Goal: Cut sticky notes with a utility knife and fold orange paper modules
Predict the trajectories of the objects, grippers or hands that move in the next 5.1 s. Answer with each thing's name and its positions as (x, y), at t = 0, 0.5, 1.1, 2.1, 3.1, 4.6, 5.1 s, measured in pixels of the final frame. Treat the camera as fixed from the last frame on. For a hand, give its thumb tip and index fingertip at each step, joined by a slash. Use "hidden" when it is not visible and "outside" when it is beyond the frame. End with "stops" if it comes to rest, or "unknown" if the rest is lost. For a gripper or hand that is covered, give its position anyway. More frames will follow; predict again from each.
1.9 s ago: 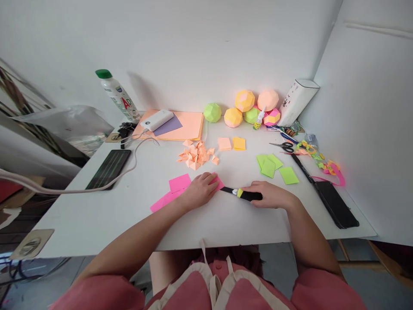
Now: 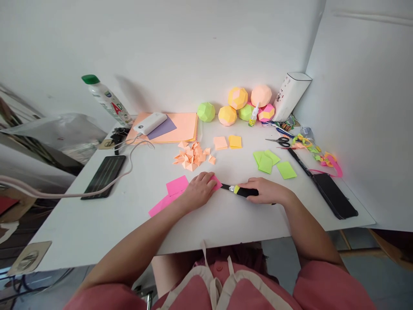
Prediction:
black and yellow utility knife: (239, 189) (239, 189) (239, 187) (235, 182) (244, 179) (245, 190) (246, 192)
left hand: (214, 188)/(214, 186) (213, 189)/(214, 187) (213, 188)/(212, 187) (214, 187)/(214, 186) (218, 196)/(213, 184) (194, 182)/(186, 190) (213, 192)/(212, 189)
right hand: (250, 197)/(236, 186) (249, 197)/(236, 186) (248, 194)/(235, 183) (243, 190)/(233, 178) (252, 184)/(242, 175) (258, 192)/(244, 187) (261, 195)/(246, 190)

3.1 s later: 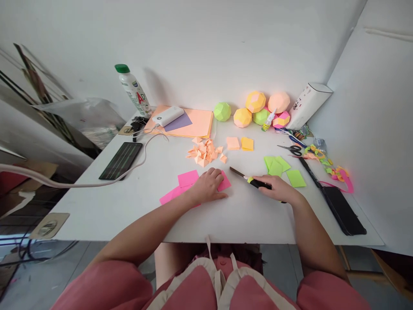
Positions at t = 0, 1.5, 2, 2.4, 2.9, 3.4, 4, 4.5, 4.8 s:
black and yellow utility knife: (253, 182) (253, 192) (254, 195) (253, 190) stops
left hand: (226, 195)/(221, 183) (205, 178)/(198, 185) (221, 191)/(220, 187) (222, 188)/(221, 187) (221, 189)/(220, 187) (222, 189)/(219, 188) (219, 186)/(218, 188) (221, 183)/(218, 188) (217, 176)/(217, 180)
right hand: (261, 188)/(251, 178) (266, 197)/(252, 190) (269, 200)/(254, 193) (266, 196)/(252, 188) stops

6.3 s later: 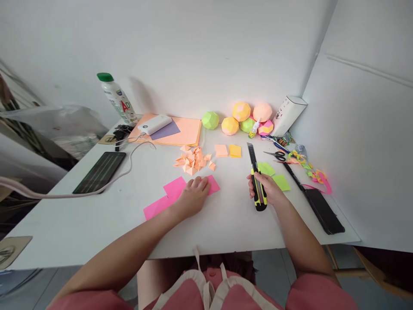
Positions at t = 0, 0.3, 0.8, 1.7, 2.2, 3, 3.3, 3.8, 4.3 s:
black and yellow utility knife: (257, 179) (259, 180) (258, 182) (257, 185) (248, 194) (248, 193) (252, 192) (245, 189) (251, 193)
pile of pink sticky notes: (170, 195) (170, 195) (170, 195) (170, 195) (170, 195) (170, 195) (170, 195) (177, 201) (192, 195)
pink sticky note: (212, 184) (213, 184) (213, 184) (213, 184) (213, 185) (216, 192) (215, 198) stops
left hand: (200, 193)/(209, 185) (200, 194)/(209, 186) (200, 193)/(209, 185) (200, 193)/(208, 185) (200, 194)/(210, 185) (213, 198)/(211, 187) (213, 205)/(215, 191) (169, 213)/(165, 189) (194, 215)/(188, 187)
right hand: (255, 173)/(249, 178) (257, 171)/(252, 183) (256, 172)/(251, 184) (251, 175)/(249, 182) (240, 185)/(241, 192) (239, 189)/(242, 192) (243, 192)/(252, 192) (238, 187)/(239, 183) (218, 201)/(217, 193)

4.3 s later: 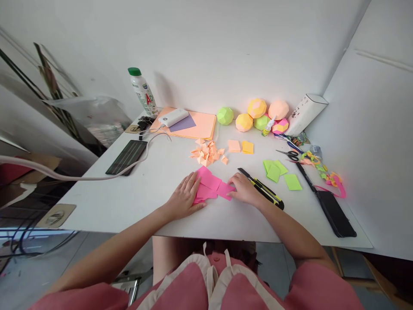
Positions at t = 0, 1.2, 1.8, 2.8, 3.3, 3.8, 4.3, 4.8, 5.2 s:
pile of pink sticky notes: (206, 185) (224, 189) (220, 189) (219, 187) (214, 186) (215, 187) (216, 182) stops
left hand: (206, 204)/(202, 178) (222, 206)/(219, 172) (222, 201)/(215, 171) (220, 191)/(218, 169) (213, 192)/(210, 179) (212, 192)/(206, 186) (214, 184)/(219, 177) stops
right hand: (229, 194)/(228, 186) (229, 199)/(227, 177) (221, 192)/(216, 178) (224, 185)/(216, 177) (217, 194)/(214, 181) (216, 195)/(214, 183) (229, 182)/(217, 179) (224, 183)/(222, 171) (223, 185)/(219, 171)

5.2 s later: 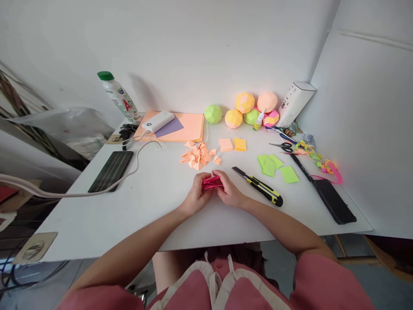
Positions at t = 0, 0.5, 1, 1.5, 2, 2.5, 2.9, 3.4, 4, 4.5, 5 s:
left hand: (210, 188)/(211, 177) (209, 187)/(210, 176) (206, 184)/(209, 179) (204, 181)/(208, 177) (210, 188)/(209, 170) (210, 187)/(206, 170) (211, 189)/(207, 172) (209, 187)/(211, 173) (208, 186)/(212, 174) (209, 187)/(216, 178) (206, 186)/(213, 176)
right hand: (218, 187)/(212, 173) (215, 186)/(213, 170) (218, 183)/(209, 175) (219, 180)/(212, 178) (218, 182)/(212, 173) (216, 183)/(214, 175) (217, 184)/(215, 171) (220, 181)/(214, 170) (220, 178)/(218, 176) (217, 186)/(209, 175) (225, 179)/(220, 176)

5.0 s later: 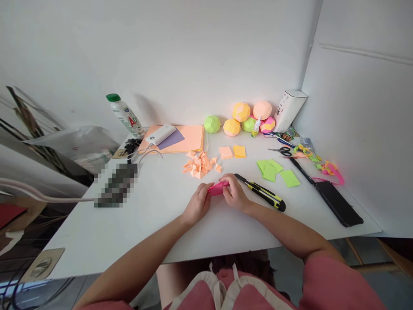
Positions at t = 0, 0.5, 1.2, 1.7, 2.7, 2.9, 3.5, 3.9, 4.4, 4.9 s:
pile of pink sticky notes: (217, 188) (215, 191) (219, 186) (217, 187) (214, 189) (212, 189) (213, 188) (214, 192) (211, 199) (208, 210)
left hand: (208, 194)/(215, 183) (211, 195)/(215, 181) (209, 194)/(214, 182) (210, 194)/(215, 182) (211, 197)/(214, 181) (211, 196)/(208, 177) (209, 192)/(213, 180) (210, 191)/(213, 181) (201, 187)/(205, 175) (194, 187)/(203, 173)
right hand: (226, 186)/(221, 183) (219, 192)/(214, 189) (226, 189)/(224, 183) (225, 187)/(219, 175) (222, 194)/(213, 185) (221, 195)/(210, 186) (224, 187)/(214, 181) (220, 192)/(212, 191) (218, 197)/(206, 195) (216, 206)/(202, 208)

